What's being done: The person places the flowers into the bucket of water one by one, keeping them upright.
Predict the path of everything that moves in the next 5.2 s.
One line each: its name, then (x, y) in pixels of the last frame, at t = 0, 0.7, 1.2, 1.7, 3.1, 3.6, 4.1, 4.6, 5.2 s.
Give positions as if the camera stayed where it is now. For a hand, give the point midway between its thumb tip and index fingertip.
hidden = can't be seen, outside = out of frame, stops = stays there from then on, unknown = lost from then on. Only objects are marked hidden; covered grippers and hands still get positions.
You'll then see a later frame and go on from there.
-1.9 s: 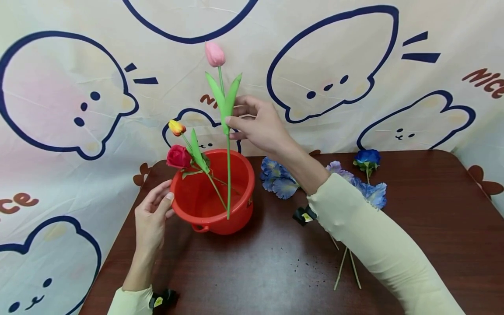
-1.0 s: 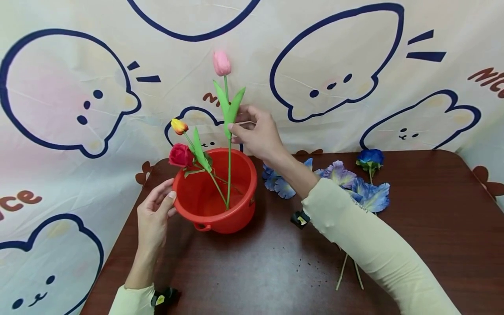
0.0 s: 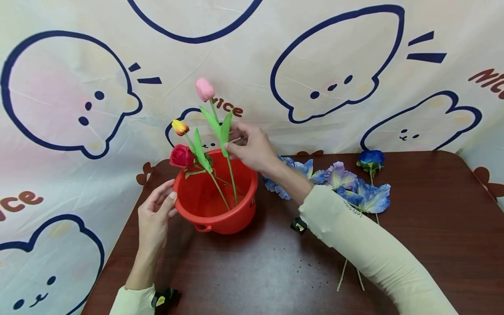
pink tulip: (222, 137) (213, 146) (206, 153) (203, 158) stops
right hand: (217, 138) (208, 144) (200, 154) (200, 161) (259, 153) (302, 164) (317, 171) (315, 175) (314, 181)

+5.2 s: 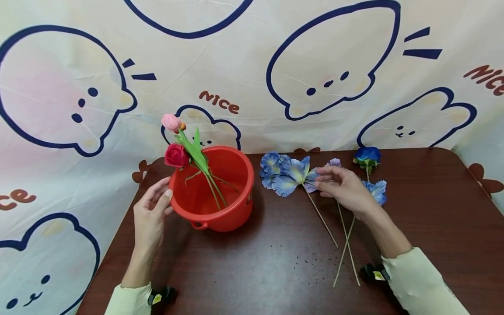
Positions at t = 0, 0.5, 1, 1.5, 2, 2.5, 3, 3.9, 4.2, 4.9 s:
blue iris flower: (295, 178) (295, 178) (295, 178) (295, 178) (296, 175) (296, 174) (295, 171) (301, 151) (295, 140) (259, 115)
right hand: (310, 178) (307, 184) (306, 189) (304, 192) (303, 195) (302, 194) (303, 192) (305, 178) (297, 170) (258, 148)

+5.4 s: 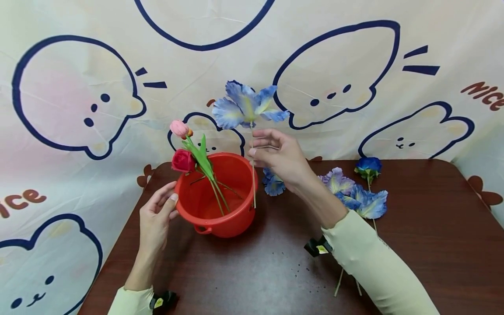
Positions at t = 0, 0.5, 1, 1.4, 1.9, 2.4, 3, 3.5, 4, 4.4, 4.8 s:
blue iris flower: (250, 111) (239, 104) (226, 111) (219, 121) (210, 128) (213, 136) (221, 142) stops
right hand: (245, 143) (237, 135) (224, 139) (218, 147) (209, 157) (209, 161) (221, 159) (240, 158) (271, 165) (287, 170) (300, 176)

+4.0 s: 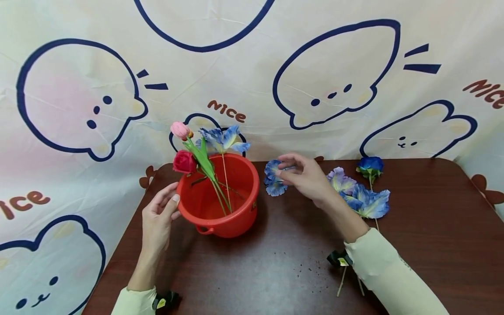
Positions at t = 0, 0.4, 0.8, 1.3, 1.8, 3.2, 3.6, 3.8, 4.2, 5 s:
blue iris flower: (275, 179) (275, 179) (275, 179) (275, 179) (278, 177) (275, 160) (270, 147) (270, 131) (262, 117) (225, 93)
right hand: (272, 165) (289, 171) (301, 176) (305, 185) (305, 190) (304, 181) (299, 173) (297, 166) (289, 158) (253, 141)

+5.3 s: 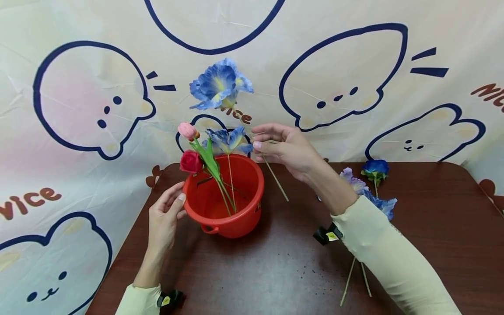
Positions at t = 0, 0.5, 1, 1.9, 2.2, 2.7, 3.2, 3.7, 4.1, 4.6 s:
blue iris flower: (221, 88) (204, 83) (181, 75) (187, 100) (186, 110) (195, 122) (197, 128) (196, 132) stops
right hand: (247, 137) (233, 136) (215, 131) (210, 145) (208, 152) (212, 159) (212, 166) stops

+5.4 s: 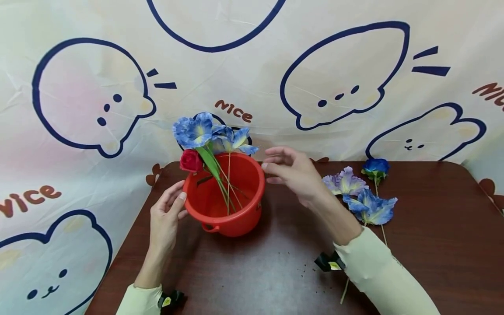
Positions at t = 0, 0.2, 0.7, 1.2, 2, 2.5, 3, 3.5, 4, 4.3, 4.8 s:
blue iris flower: (371, 209) (371, 209) (371, 209) (371, 209) (371, 209) (371, 209) (372, 209) (374, 202) (371, 197) (369, 190) (346, 172)
right hand: (258, 159) (276, 158) (322, 171) (351, 191) (362, 220) (364, 226) (363, 229) (365, 226) (364, 224) (362, 219) (340, 200)

